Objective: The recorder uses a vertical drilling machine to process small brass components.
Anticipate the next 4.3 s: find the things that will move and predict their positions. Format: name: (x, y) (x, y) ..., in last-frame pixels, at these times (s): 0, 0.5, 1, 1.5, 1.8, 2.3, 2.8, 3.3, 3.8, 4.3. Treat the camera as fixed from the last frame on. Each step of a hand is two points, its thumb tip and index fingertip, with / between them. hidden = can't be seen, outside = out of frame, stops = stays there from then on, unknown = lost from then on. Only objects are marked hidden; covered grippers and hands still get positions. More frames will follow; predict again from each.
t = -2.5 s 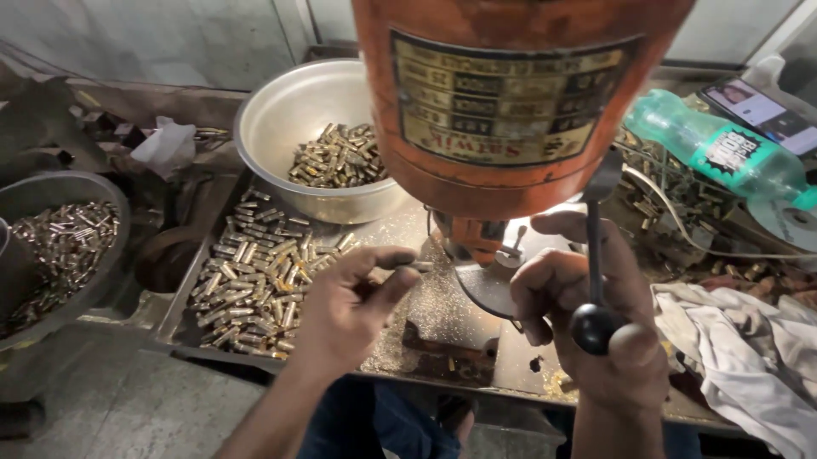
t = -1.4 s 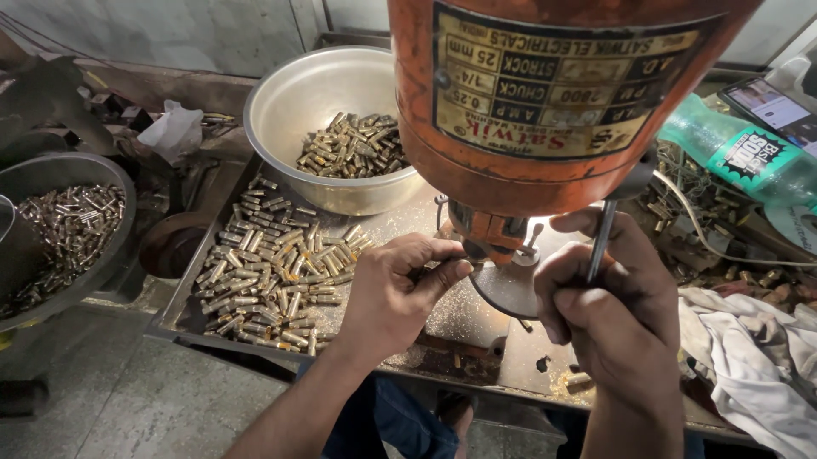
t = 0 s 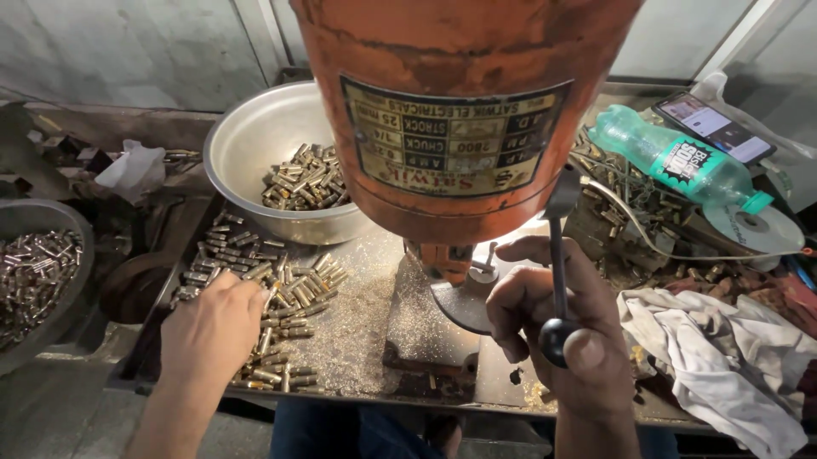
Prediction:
drill feed lever with black ball knob: (559, 278) (560, 277) (562, 277) (562, 275) (558, 276) (546, 259) (563, 272) (557, 275) (560, 278) (555, 271)
small brass pin: hidden hidden (387, 286) (434, 277) (436, 278) (434, 281) (386, 259) hidden hidden hidden
left hand: (264, 299)/(253, 302) (274, 312)/(265, 303) (376, 295)/(376, 283) (428, 290)/(425, 266) (430, 288)/(424, 270) (430, 290)/(424, 273) (382, 272)/(380, 257) (335, 292)/(333, 286) (340, 289)/(338, 282) (408, 285)/(407, 267)
right hand: (593, 339)/(515, 248) (593, 340)/(514, 250) (614, 343)/(520, 236) (618, 346)/(520, 229) (583, 336)/(528, 223) (525, 307)/(524, 219) (602, 334)/(523, 228) (588, 336)/(518, 232) (609, 346)/(512, 244) (596, 344)/(513, 230)

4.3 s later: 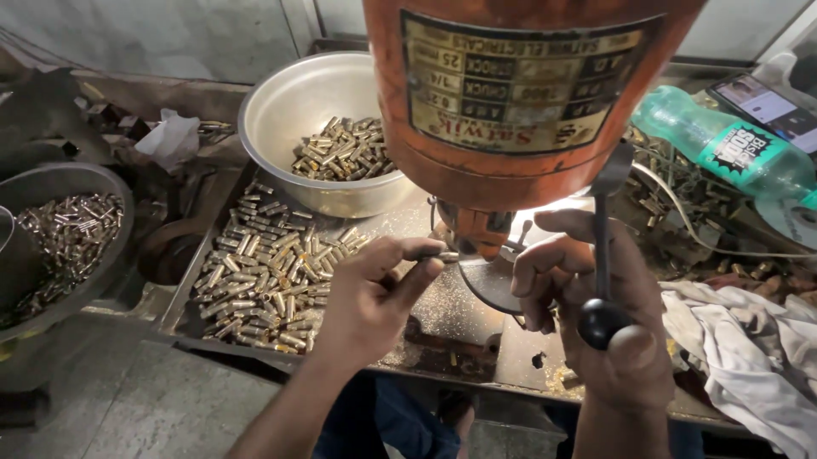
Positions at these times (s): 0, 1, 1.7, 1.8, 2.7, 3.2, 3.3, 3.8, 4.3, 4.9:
drill feed lever with black ball knob: (601, 259) (586, 251) (600, 251) (606, 252) (614, 258) (606, 256) (599, 253) (593, 244) (615, 259) (607, 269)
small brass pin: hidden hidden hidden (352, 284) (445, 255) (471, 258) (469, 259) (469, 260) hidden hidden
left hand: (437, 267)/(437, 249) (452, 270)/(449, 255) (361, 273)/(354, 266) (356, 292)/(346, 285) (434, 269)/(436, 252) (461, 267)/(457, 250) (461, 267)/(459, 251) (461, 267)/(459, 250) (321, 251)/(328, 265) (329, 307)/(325, 300)
right hand: (648, 337)/(553, 215) (555, 303)/(549, 219) (632, 317)/(555, 215) (630, 312)/(558, 213) (664, 318)/(616, 195) (624, 323)/(654, 148) (596, 310)/(650, 143) (568, 299)/(645, 141) (654, 319)/(603, 236) (644, 347)/(554, 303)

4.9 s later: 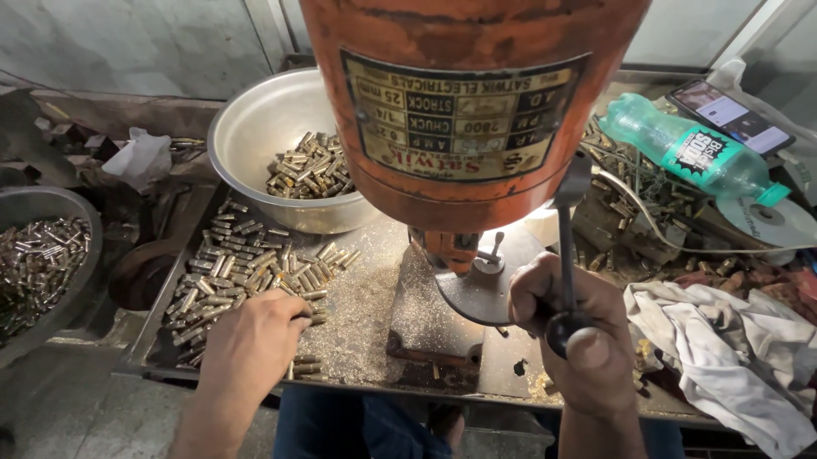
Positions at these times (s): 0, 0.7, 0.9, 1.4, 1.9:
drill feed lever with black ball knob: (567, 268) (569, 266) (568, 265) (566, 262) (558, 252)
small brass pin: hidden (331, 306) (367, 297) (424, 265) (440, 271)
left hand: (307, 319)/(303, 312) (331, 314)/(316, 313) (364, 306)/(358, 296) (416, 272)/(417, 259) (432, 276)/(426, 262)
right hand: (600, 341)/(522, 303) (618, 346)/(518, 297) (614, 343)/(516, 293) (636, 340)/(520, 289) (532, 308)/(525, 257)

